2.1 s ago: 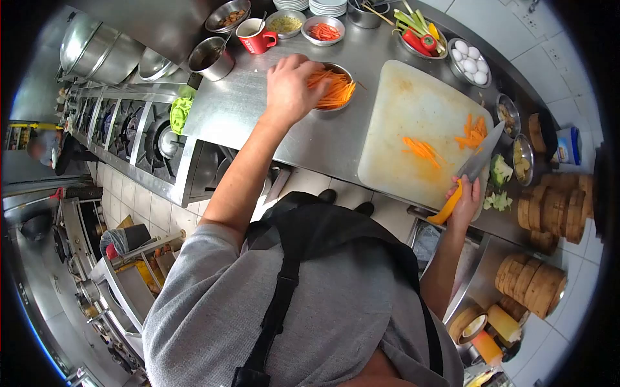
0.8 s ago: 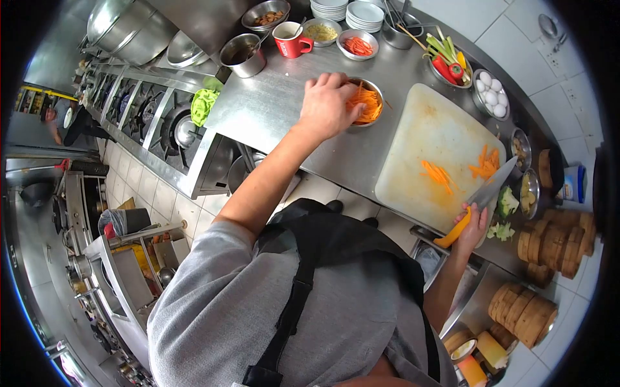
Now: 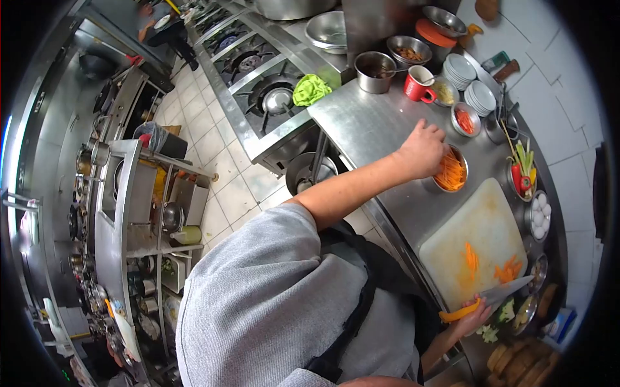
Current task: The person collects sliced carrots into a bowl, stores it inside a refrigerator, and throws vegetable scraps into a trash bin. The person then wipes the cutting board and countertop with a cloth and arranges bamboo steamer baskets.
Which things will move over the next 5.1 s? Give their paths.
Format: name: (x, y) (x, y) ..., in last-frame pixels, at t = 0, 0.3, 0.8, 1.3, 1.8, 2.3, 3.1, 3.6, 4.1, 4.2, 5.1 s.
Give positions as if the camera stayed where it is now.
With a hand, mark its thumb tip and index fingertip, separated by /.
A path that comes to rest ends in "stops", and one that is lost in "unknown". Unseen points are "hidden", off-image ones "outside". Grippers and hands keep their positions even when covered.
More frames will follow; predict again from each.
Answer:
chef's knife with orange handle: (487, 298) (484, 301) (494, 268) (499, 273) (490, 291) (488, 293) (489, 276) stops
handful of julienned carrot strips: (472, 258) (472, 258) (472, 258) (474, 263) (477, 267) (452, 164) hidden hidden hidden hidden hidden
left hand: (437, 168)/(437, 153) (441, 181)/(440, 170) (434, 247)/(441, 243) (472, 263)/(476, 258) (471, 258)/(472, 253) (451, 167)/(457, 157) (417, 241)/(418, 236) (427, 157)/(427, 149) (440, 152)/(443, 142) (442, 156)/(445, 143) (437, 155)/(431, 150)
right hand: (486, 298)/(489, 300) (482, 300)/(485, 299) (475, 294)/(488, 287) (477, 294)/(490, 291) (483, 291)/(490, 291) (483, 293)/(489, 293) (463, 254)/(468, 248) (466, 281)/(470, 273) (470, 258)/(473, 253) (472, 228)/(474, 223) (468, 158)/(460, 152)

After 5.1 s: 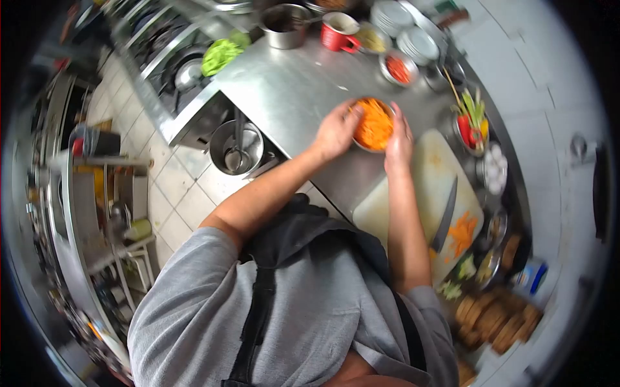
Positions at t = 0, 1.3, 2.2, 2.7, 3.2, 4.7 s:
steel bowl of julienned carrots: (372, 125) (161, 268) (127, 322) (128, 341) outside outside
left hand: (360, 109)/(355, 103) (180, 302)/(162, 297) (128, 338)/(123, 335) (128, 356)/(129, 354) outside outside
right hand: (401, 111)/(392, 104) (145, 266)/(147, 262) (112, 323)/(120, 320) (117, 344)/(123, 341) outside outside

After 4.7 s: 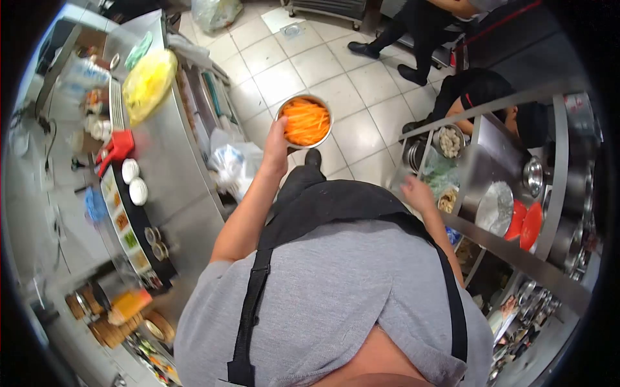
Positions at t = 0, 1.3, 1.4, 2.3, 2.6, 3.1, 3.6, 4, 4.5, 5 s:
steel bowl of julienned carrots: (304, 121) outside outside outside outside outside outside outside outside outside
glass refrigerator door: outside outside outside outside outside outside (524, 31) (515, 5) stops
left hand: (282, 120)/(294, 118) outside outside outside outside outside outside outside outside outside
right hand: (401, 186)/(405, 180) (447, 6)/(448, 6) outside unknown

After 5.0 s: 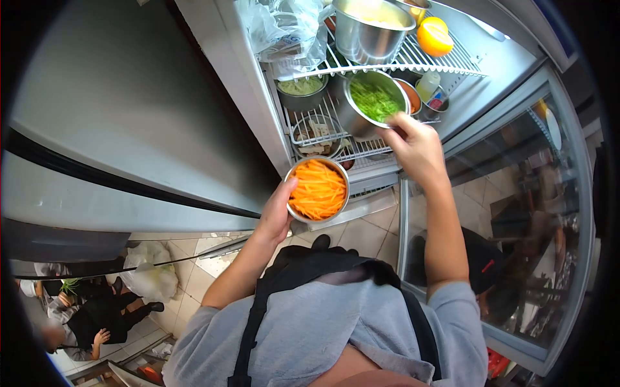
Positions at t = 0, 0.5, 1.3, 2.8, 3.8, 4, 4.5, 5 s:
steel bowl of julienned carrots: (317, 190) (346, 104) (329, 114) hidden hidden hidden hidden hidden
steel pot of chopped greens: (373, 102) (458, 207) hidden hidden hidden hidden hidden hidden
left hand: (293, 178)/(307, 176) (327, 94)/(325, 100) (317, 222)/(313, 213) (338, 363)/(338, 358) (410, 382)/(412, 375) (412, 384)/(414, 379) outside outside
right hand: (384, 132)/(388, 127) (455, 233)/(457, 231) (312, 80)/(321, 78) (349, 380)/(356, 371) outside outside outside outside

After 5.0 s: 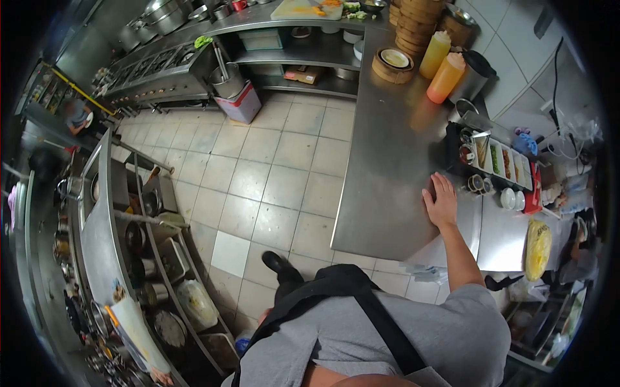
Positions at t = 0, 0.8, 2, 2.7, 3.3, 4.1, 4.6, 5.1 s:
chef's knife with orange handle: hidden (317, 8) (317, 8) (317, 8) (317, 8) outside (368, 28) (377, 35)
piece of broccoli: hidden (352, 7) (352, 7) (350, 5) outside stops
bunch of carrot scraps: hidden (332, 3) (332, 3) (332, 3) (332, 3) (332, 3) (351, 9) (350, 9)
left hand: (277, 308)/(276, 307) (200, 211)/(199, 215) (292, 35)/(298, 35) (288, 2)/outside (286, 10)/(288, 7) (316, 8)/outside (351, 7)/(355, 1) (337, 9)/(343, 1)
right hand: (428, 191)/(435, 176) (387, 169)/(403, 170) (322, 13)/(326, 9) (347, 7)/(352, 0) outside (330, 0)/outside (360, 26)/(369, 24) (370, 32)/(378, 32)

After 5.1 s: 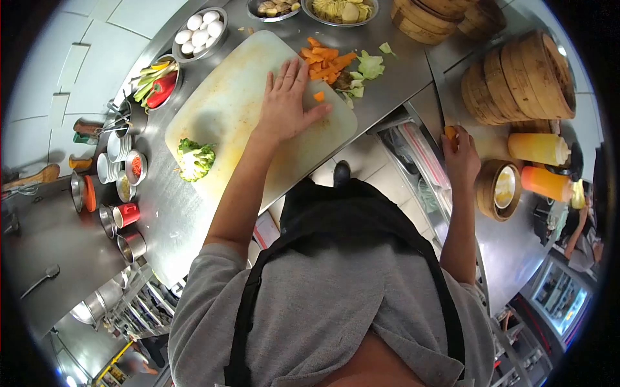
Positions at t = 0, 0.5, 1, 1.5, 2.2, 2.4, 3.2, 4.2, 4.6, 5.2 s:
bunch of carrot scraps: (326, 62) (326, 62) (326, 62) (342, 58) (339, 61) (326, 64) (362, 42) (416, 67) (399, 56) (306, 229)
bunch of green vegetable trimmings: (362, 73) (362, 73) (362, 73) (362, 73) (376, 74) (360, 85) (360, 85) (369, 99) (343, 59) (221, 320)
left hand: (327, 102)/(307, 61) (307, 47)/(301, 50) (304, 48)/(297, 53) (359, 84)/(334, 35) (340, 53)/(324, 30) (297, 38)/(294, 32) (307, 37)/(303, 33) (353, 70)/(343, 61) (314, 30)/(315, 37) (234, 272)/(240, 270)
right hand: (446, 138)/(457, 128) (423, 139)/(432, 129) (347, 128)/(356, 126) (381, 43)/(389, 33) (365, 51)/(374, 35) (331, 86)/(329, 47) (363, 49)/(361, 44) (421, 68)/(417, 59) (402, 54)/(396, 49) (303, 235)/(295, 228)

